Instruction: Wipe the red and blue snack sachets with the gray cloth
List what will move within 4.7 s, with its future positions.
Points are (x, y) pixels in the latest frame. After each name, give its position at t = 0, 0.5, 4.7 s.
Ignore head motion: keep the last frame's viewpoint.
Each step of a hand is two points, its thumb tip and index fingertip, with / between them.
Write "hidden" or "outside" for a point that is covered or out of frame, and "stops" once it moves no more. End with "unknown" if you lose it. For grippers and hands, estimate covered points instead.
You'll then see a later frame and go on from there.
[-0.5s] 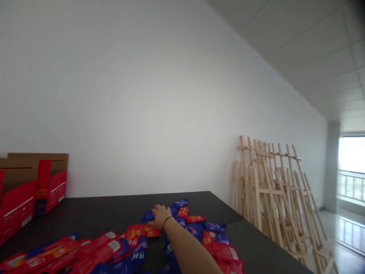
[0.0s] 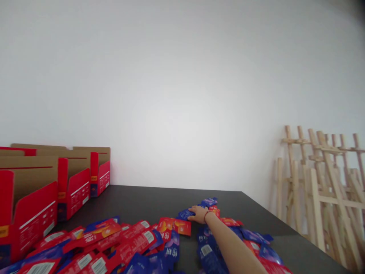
blue snack sachet: (186, 215) (210, 245) hidden
right hand: (189, 217)/(189, 211) (215, 246)/(208, 235) outside

